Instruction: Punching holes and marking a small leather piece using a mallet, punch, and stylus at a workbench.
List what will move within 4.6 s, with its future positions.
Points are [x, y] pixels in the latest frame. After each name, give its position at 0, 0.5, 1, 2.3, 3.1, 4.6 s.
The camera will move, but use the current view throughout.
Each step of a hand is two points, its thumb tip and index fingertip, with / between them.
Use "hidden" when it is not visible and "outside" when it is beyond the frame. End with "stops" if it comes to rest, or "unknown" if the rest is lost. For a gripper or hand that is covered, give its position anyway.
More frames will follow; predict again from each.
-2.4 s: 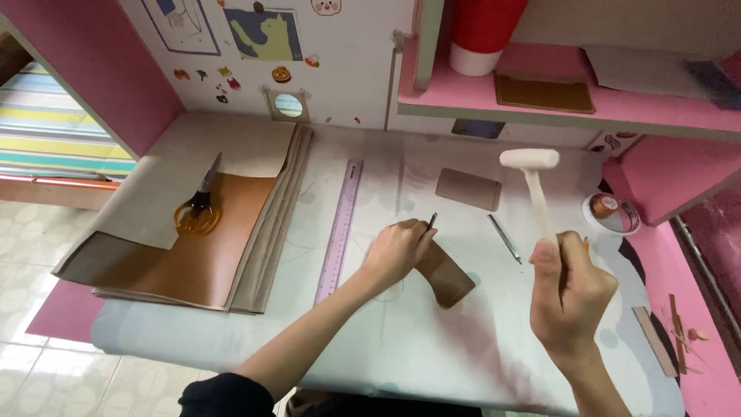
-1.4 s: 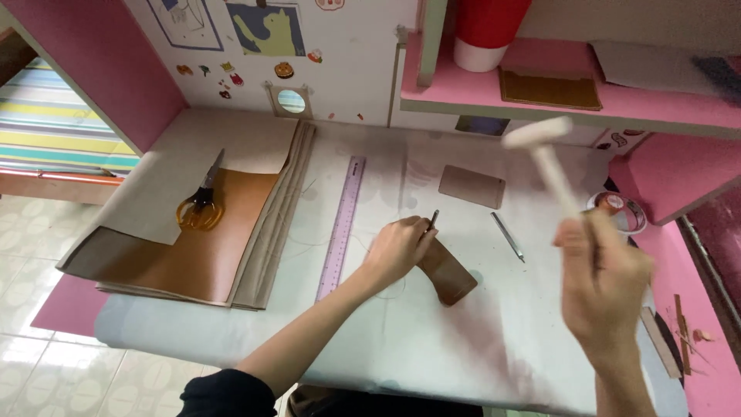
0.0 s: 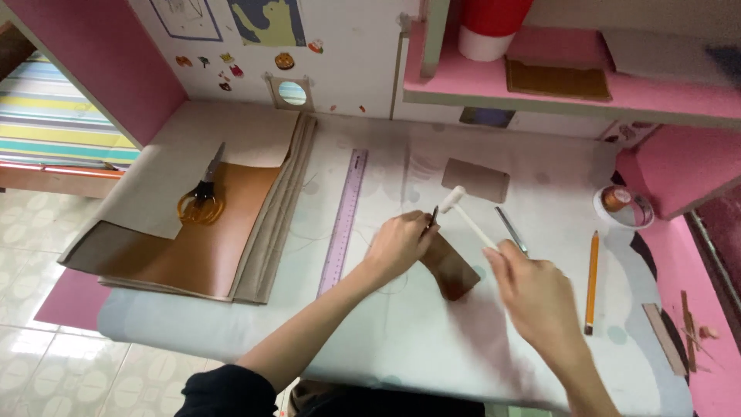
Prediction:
small white mallet: [477, 228] [464, 243] [471, 248] [503, 236] [490, 234] [508, 243]
thin metal hole punch: [433, 218] [432, 223] [436, 215] [421, 202] [428, 211] [416, 201]
small brown leather piece: [447, 265] [450, 264] [449, 264] [432, 234] [425, 250] [423, 251]
left hand: [436, 225]/[424, 234] [434, 224]/[421, 237] [433, 225]/[423, 237] [408, 192]/[423, 197] [432, 212]/[427, 211] [416, 193]/[422, 203]
right hand: [497, 252]/[514, 269] [488, 265]/[506, 275] [492, 256]/[508, 266] [523, 246]/[518, 280] [491, 252]/[499, 235] [432, 240]/[432, 230]

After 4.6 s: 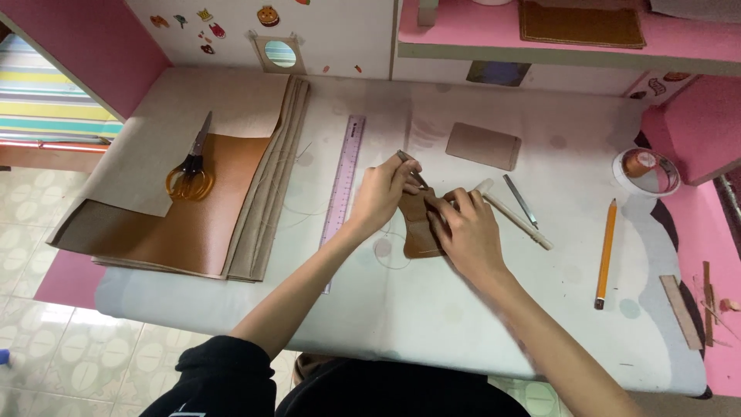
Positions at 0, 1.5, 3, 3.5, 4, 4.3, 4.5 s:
small white mallet: [512, 215] [512, 215] [539, 131] [489, 161] [473, 176] [488, 153] [470, 179]
thin metal hole punch: [413, 171] [429, 169] [436, 167] [435, 162] [437, 169] [436, 162] [435, 172]
left hand: [413, 162]/[420, 173] [435, 171]/[424, 175] [439, 176]/[422, 185] [439, 175]/[432, 177] [439, 176]/[431, 175] [439, 177]/[417, 188] [438, 178]/[418, 188]
right hand: [431, 213]/[431, 203] [438, 208]/[435, 198] [538, 172]/[538, 201] [506, 193]/[521, 208] [502, 197]/[514, 209] [510, 187]/[527, 210] [503, 195]/[515, 199]

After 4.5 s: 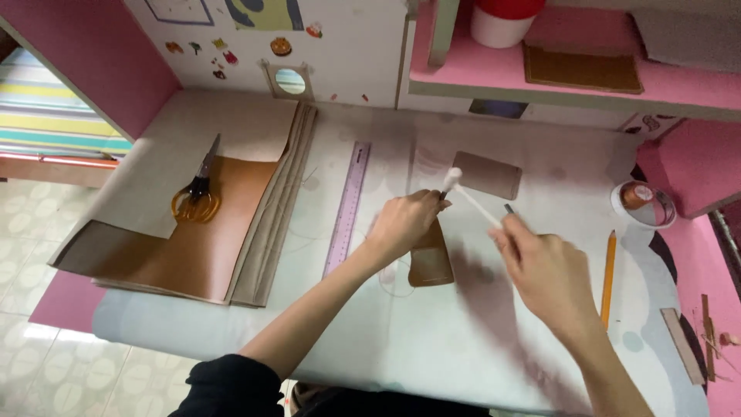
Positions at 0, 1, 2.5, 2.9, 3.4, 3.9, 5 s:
small white mallet: [478, 207] [507, 178] [491, 203] [518, 193] [489, 204] [550, 175] [526, 227]
small brown leather piece: [430, 253] [430, 247] [431, 253] [430, 246] [431, 251] [430, 253] [435, 233]
left hand: [443, 203]/[424, 212] [447, 202]/[438, 199] [446, 205]/[437, 204] [447, 205]/[438, 202] [445, 204]/[435, 203] [444, 204]/[432, 208] [421, 175]/[435, 182]
right hand: [510, 224]/[521, 228] [522, 215]/[532, 231] [510, 221]/[521, 241] [517, 227]/[530, 254] [516, 221]/[522, 244] [551, 199]/[550, 236] [453, 230]/[467, 206]

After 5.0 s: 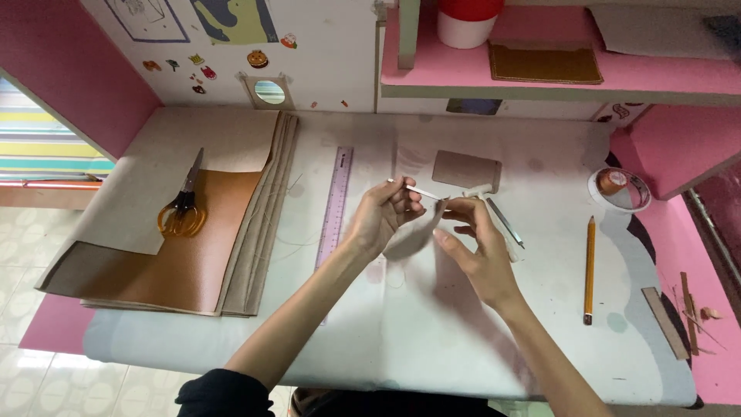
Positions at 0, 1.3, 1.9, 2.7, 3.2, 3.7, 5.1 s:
thin metal hole punch: [417, 190] hidden [401, 222] [384, 194] [385, 186] [385, 190] [381, 193]
small brown leather piece: [417, 234] [431, 256] [441, 258] [427, 233] [426, 230] [426, 232] [418, 233]
left hand: [401, 179]/[415, 185] [437, 218]/[426, 221] [404, 194]/[413, 216] [402, 222]/[386, 212] [384, 179]/[390, 179] [386, 184]/[386, 180] [381, 184]/[381, 185]
right hand: [432, 230]/[445, 205] [440, 266]/[439, 257] [436, 270]/[437, 248] [426, 247]/[423, 220] [409, 246]/[406, 232] [400, 259]/[400, 237] [409, 229]/[410, 221]

